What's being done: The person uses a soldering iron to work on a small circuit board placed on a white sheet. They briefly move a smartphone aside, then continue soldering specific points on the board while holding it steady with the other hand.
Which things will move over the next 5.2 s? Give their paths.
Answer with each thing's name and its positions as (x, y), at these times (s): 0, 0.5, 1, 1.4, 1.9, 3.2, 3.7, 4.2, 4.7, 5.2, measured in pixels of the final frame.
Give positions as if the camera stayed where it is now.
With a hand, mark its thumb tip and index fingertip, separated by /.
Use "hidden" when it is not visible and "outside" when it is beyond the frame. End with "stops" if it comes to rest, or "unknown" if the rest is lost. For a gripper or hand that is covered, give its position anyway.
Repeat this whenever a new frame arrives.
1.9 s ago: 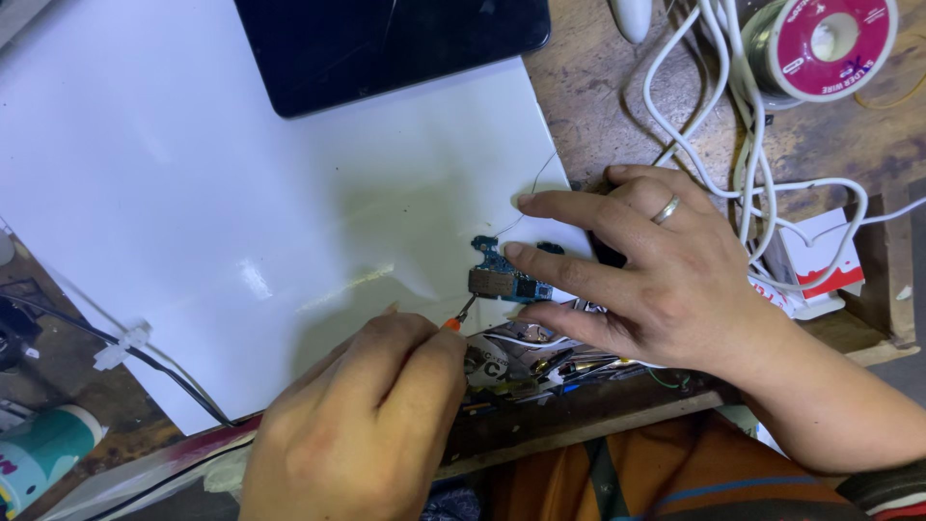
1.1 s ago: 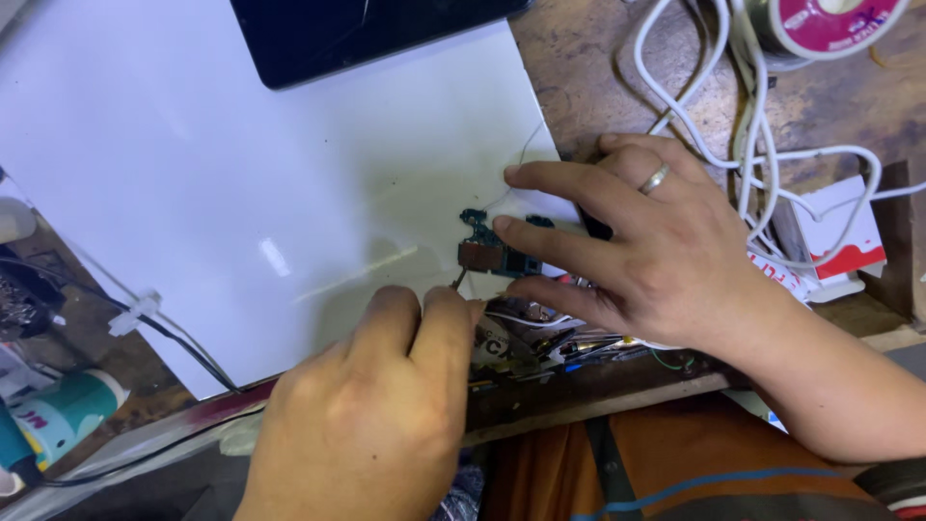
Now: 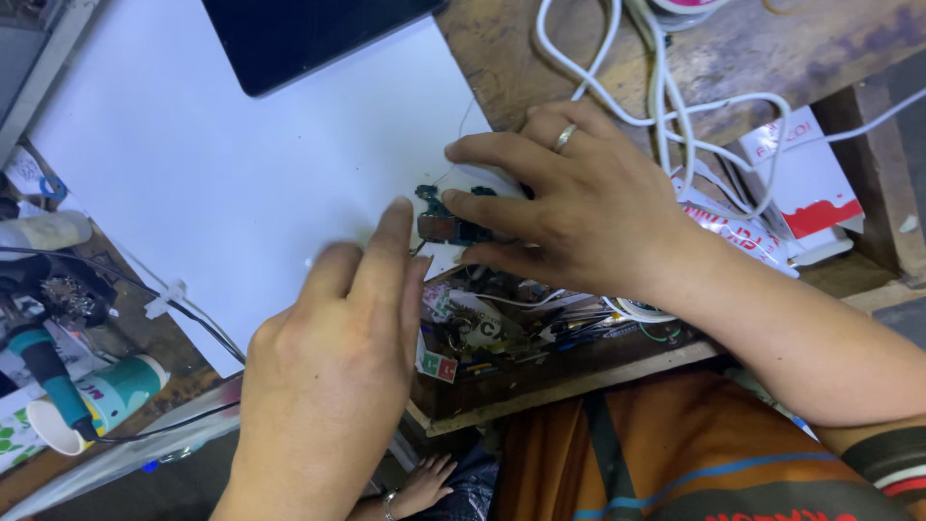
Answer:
small orange screwdriver: (407, 263) (396, 283) (278, 381) (426, 379) (451, 370) (460, 362) stops
teal-handled soldering iron: (30, 344) (30, 344) (30, 344) (30, 344) hidden (9, 440) (267, 419) (267, 403) (273, 383) (271, 385)
left hand: (417, 271)/(395, 213) (416, 281)/(394, 233) (288, 336)/(274, 330) (442, 367)/(425, 357) (465, 360)/(451, 354) (98, 412)/(83, 388) (304, 388)/(303, 353) (316, 352)/(319, 340) (322, 358)/(319, 336) (324, 351)/(321, 332)
right hand: (479, 256)/(456, 206) (475, 264)/(457, 212) (478, 261)/(459, 208) (478, 259)/(455, 201) (484, 250)/(456, 197) (481, 256)/(469, 187) stops

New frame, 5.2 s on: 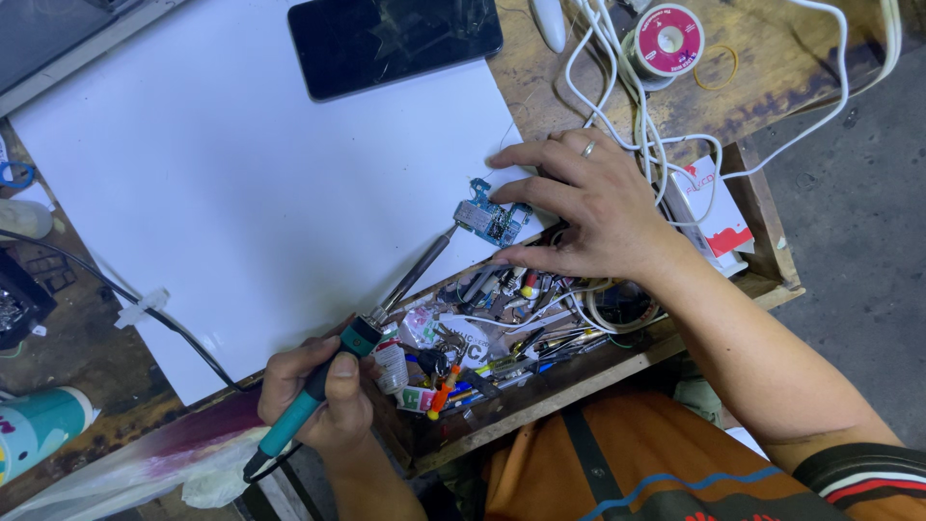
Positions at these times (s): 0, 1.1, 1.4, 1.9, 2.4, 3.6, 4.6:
small blue circuit board: (489, 217) (490, 218) (490, 218) (488, 219) (488, 215) (484, 213) (467, 220)
teal-handled soldering iron: (359, 339) (359, 342) (350, 341) (350, 342) (223, 429) outside outside
left hand: (341, 356)/(329, 344) (343, 360)/(331, 347) (336, 360)/(322, 348) (334, 360)/(323, 347) (187, 461)/(193, 443) outside (216, 351)/(208, 336)
right hand: (500, 259)/(503, 201) (500, 257)/(503, 201) (500, 259)/(502, 201) (501, 258)/(501, 200) (505, 253)/(497, 196) (501, 254)/(492, 190) outside

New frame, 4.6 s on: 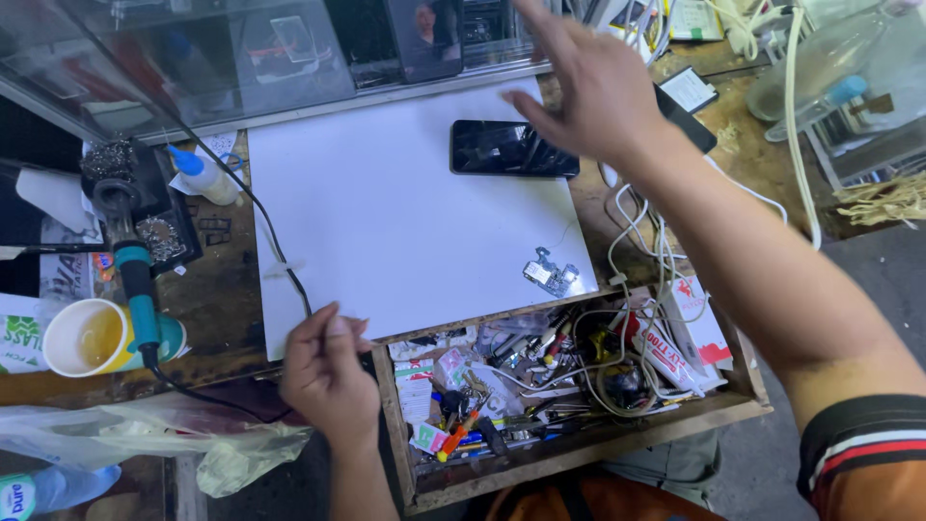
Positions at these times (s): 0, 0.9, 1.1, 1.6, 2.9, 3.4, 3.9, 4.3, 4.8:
small blue circuit board: (548, 274) (554, 276) (554, 277) (553, 276) (547, 426) (547, 438) (542, 428) (544, 430) (543, 435)
small orange screwdriver: (459, 434) (459, 434) (459, 434) (468, 433) (483, 440) stops
left hand: (334, 320)/(333, 307) (417, 280)/(412, 274) (465, 347)/(462, 342) (481, 434)/(467, 424) (533, 452)/(521, 406) (534, 455)/(525, 418) stops
right hand: (512, 96)/outside (559, 307)/(574, 257) (561, 308)/(574, 265) (562, 306)/(574, 266) (567, 447)/(557, 402) (572, 451)/(561, 412) (565, 447)/(557, 400) (567, 450)/(561, 406) (564, 453)/(560, 409)

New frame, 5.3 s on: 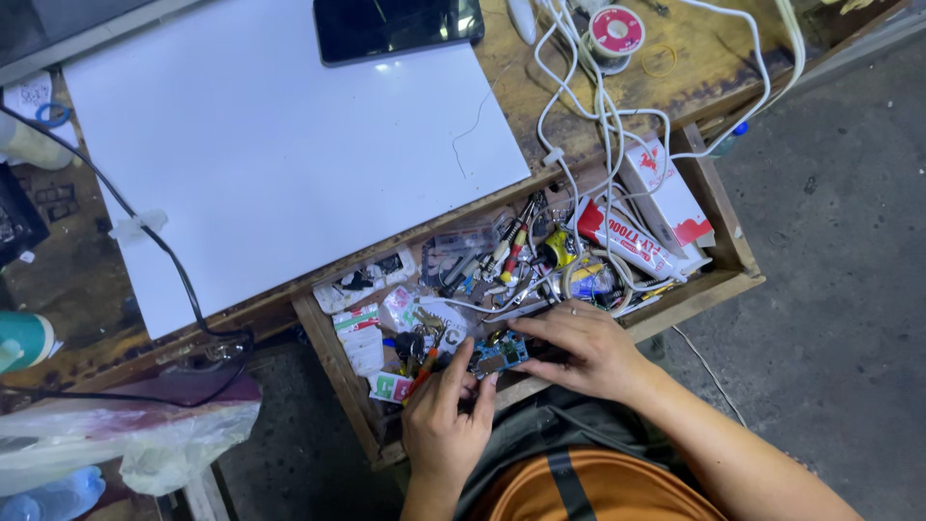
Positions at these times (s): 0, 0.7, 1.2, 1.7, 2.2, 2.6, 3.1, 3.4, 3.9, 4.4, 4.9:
small blue circuit board: (498, 353) (499, 354) (501, 360) (500, 358) (498, 358) (498, 358) (499, 358) (502, 351) (503, 339) stops
teal-handled soldering iron: outside outside outside outside outside outside outside outside outside outside (106, 396)
left hand: (490, 378)/(468, 340) (489, 379)/(468, 341) (492, 384)/(468, 345) (490, 380)/(468, 343) (490, 380)/(466, 343) (490, 379)/(466, 342) (490, 380)/(466, 341) (443, 377)/(387, 335) (22, 299)/outside outside (101, 476)/(88, 419)
right hand: (526, 369)/(515, 319) (525, 369)/(519, 322) (529, 375)/(520, 326) (529, 371)/(518, 325) (529, 371)/(518, 326) (528, 372)/(518, 324) (530, 372)/(520, 325) (527, 367)/(521, 318) (522, 364)/(523, 312) (523, 364)/(524, 314) (524, 358)/(530, 308)

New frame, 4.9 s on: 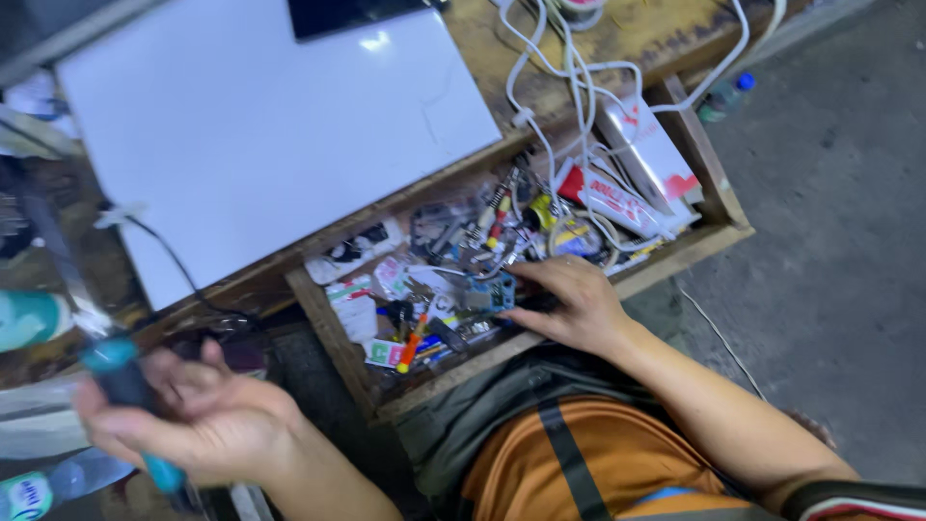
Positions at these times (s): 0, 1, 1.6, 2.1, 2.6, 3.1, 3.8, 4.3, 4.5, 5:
small blue circuit board: (489, 294) (501, 286) stops
teal-handled soldering iron: (111, 357) (414, 364) stops
left hand: (116, 429)/(103, 383) (387, 385)/(395, 366) stops

